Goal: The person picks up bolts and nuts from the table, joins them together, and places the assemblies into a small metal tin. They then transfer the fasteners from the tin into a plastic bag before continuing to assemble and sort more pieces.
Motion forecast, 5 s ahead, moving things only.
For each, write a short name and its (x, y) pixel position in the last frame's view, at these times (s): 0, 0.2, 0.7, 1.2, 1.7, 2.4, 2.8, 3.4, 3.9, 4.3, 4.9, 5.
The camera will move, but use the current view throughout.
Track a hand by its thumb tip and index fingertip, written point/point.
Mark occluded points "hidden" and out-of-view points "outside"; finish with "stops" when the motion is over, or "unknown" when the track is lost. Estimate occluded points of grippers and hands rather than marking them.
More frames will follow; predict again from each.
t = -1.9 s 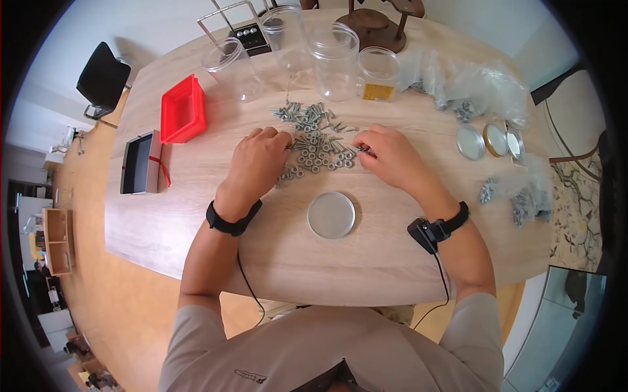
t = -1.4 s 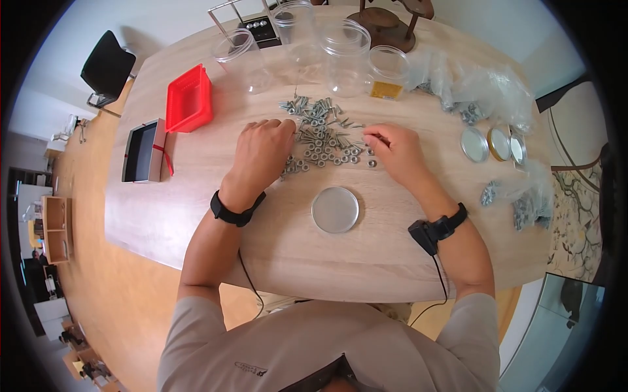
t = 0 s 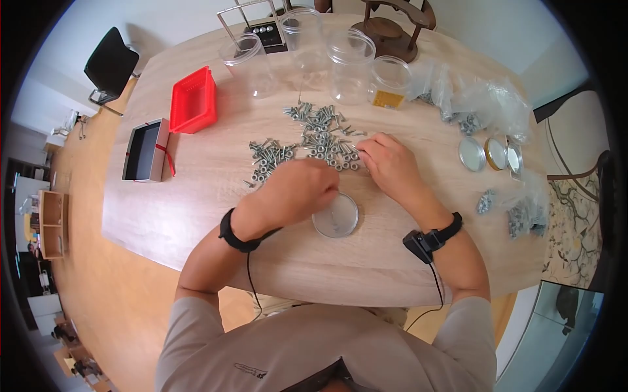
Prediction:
pile of silver bolts and nuts: (316, 140) (316, 140) (316, 140) (325, 147) (307, 151) (307, 151) (330, 154) (320, 153) (338, 154) (319, 158) (340, 157) (341, 162)
left hand: (331, 191)/(328, 188) (331, 200)/(328, 198) (302, 127)/(318, 100) (302, 141)/(326, 117) (274, 157)/(285, 144) (297, 183)/(307, 186) (336, 138)/(336, 111) (309, 125)/(302, 98) (334, 162)/(329, 124) (290, 147)/(277, 120) (338, 175)/(333, 135) (338, 181)/(334, 140)
right hand: (362, 155)/(361, 150) (363, 153)/(361, 149) (365, 157)/(370, 158) (357, 167)/(357, 163) (357, 160)/(357, 152) (371, 138)/(369, 137) (372, 137)/(368, 135) (347, 167)/(354, 127) (346, 174)/(353, 129) (344, 182)/(353, 131) (343, 183)/(348, 134) (343, 187)/(346, 138)

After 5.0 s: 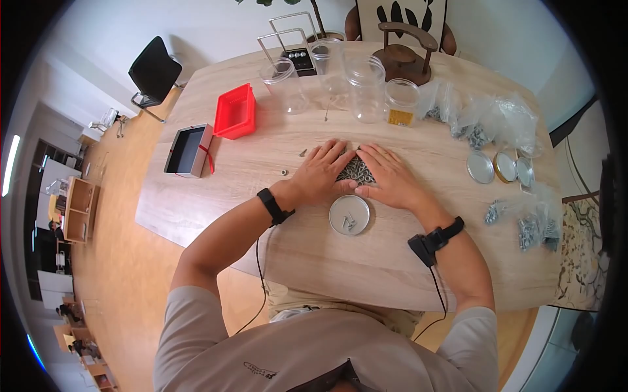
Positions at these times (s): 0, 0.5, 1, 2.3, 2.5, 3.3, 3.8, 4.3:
pile of silver bolts and nuts: (356, 169) (343, 172) (336, 167) stops
left hand: (354, 186)/(352, 151) (330, 157)/(317, 134) (287, 130)/(290, 124) (309, 183)/(306, 179) (305, 179)/(303, 176) (321, 189)/(323, 179) (325, 184)/(321, 180) (335, 219)/(339, 214)

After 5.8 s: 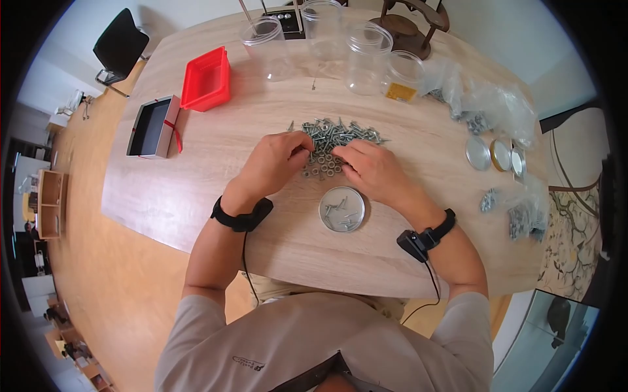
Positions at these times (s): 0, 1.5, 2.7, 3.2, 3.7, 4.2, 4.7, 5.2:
left hand: (305, 153)/(309, 149) (320, 180)/(321, 174) (330, 205)/(335, 198) (312, 159)/(325, 140) (306, 150)/(310, 144) (316, 158)/(315, 151) (336, 193)/(340, 186) (339, 198)/(339, 189)
right hand: (345, 166)/(340, 159) (374, 149)/(372, 138) (367, 155)/(367, 156) (354, 158)/(347, 146) (365, 149)/(361, 145) (365, 146)/(359, 139) (366, 146)/(356, 137) (365, 174)/(359, 168)

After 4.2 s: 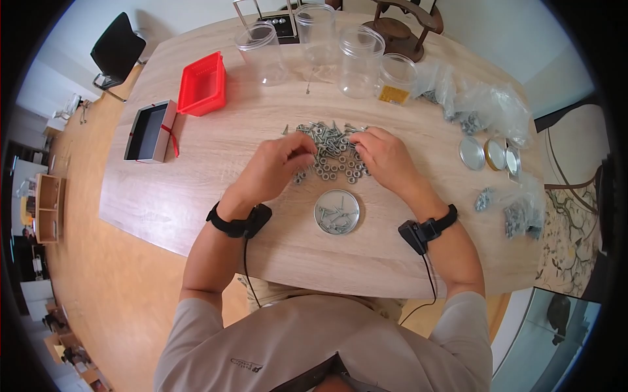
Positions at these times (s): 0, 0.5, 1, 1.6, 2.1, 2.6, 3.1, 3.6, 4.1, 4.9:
silver bolt: hidden hidden hidden hidden hidden hidden (329, 179) (339, 200) hidden hidden
left hand: (310, 160)/(309, 154) (331, 195)/(334, 188) (333, 199)/(333, 190) (318, 179)/(326, 165) (306, 165)/(314, 153) (304, 159)/(306, 152) (323, 178)/(326, 171) (333, 202)/(337, 196) (310, 168)/(314, 156) (301, 155)/(303, 147)
right hand: (358, 148)/(353, 141) (360, 148)/(350, 140) (359, 175)/(352, 170) (368, 156)/(362, 148) (358, 157)/(358, 151) (347, 195)/(342, 189) (358, 149)/(357, 139) (362, 144)/(360, 142) (352, 206)/(346, 202) (376, 150)/(375, 146)

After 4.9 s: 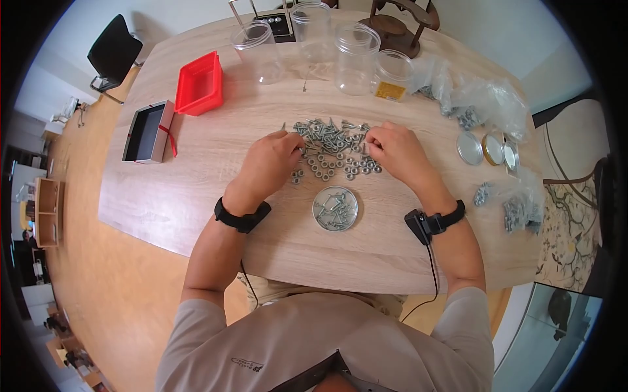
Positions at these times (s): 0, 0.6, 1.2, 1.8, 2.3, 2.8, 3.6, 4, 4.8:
left hand: (299, 152)/(300, 144) (328, 193)/(334, 186) (328, 203)/(334, 194) (304, 148)/(303, 145) (303, 158)/(308, 140) (301, 154)/(301, 149) (312, 171)/(313, 164) (326, 208)/(331, 200) (310, 157)/(311, 153)
right hand: (373, 146)/(372, 142) (375, 145)/(374, 142) (370, 150)/(367, 146) (358, 170)/(352, 171) (342, 187)/(337, 181) (365, 139)/(362, 131) (371, 138)/(372, 136) (367, 147)/(368, 143) (369, 145)/(369, 138)

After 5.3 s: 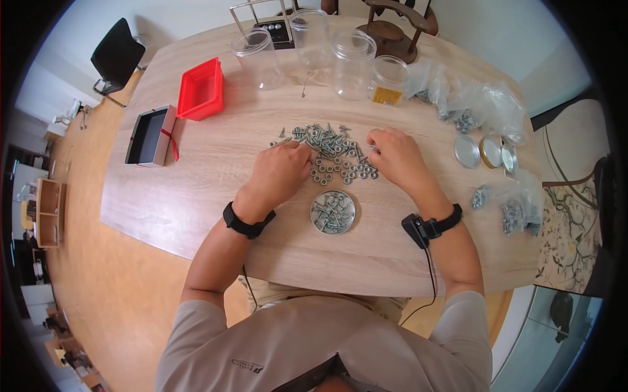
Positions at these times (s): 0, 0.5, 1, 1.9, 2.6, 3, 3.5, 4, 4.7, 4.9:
silver bolt: (373, 147) (330, 200) hidden hidden hidden hidden hidden hidden hidden hidden
silver bolt: hidden hidden hidden (366, 153) (365, 151) (337, 200) (337, 205) (332, 215) hidden hidden
silver bolt: hidden hidden hidden hidden hidden hidden hidden hidden (326, 168) (334, 201)
left hand: (306, 161)/(304, 159) (304, 159)/(299, 155) (319, 185)/(321, 177) (310, 153)/(312, 146) (329, 180)/(330, 173) (305, 147)/(306, 138) (307, 154)/(311, 149) (306, 156)/(305, 151) (319, 173)/(318, 168) (329, 200)/(330, 195)
right hand: (376, 151)/(374, 144) (343, 200)/(336, 197) (376, 162)/(377, 155) (372, 156)/(373, 152) (365, 159)/(367, 155) (342, 204)/(343, 199) (344, 203)/(346, 198) (338, 217)/(338, 210) (360, 159)/(359, 154) (360, 158)/(360, 154)

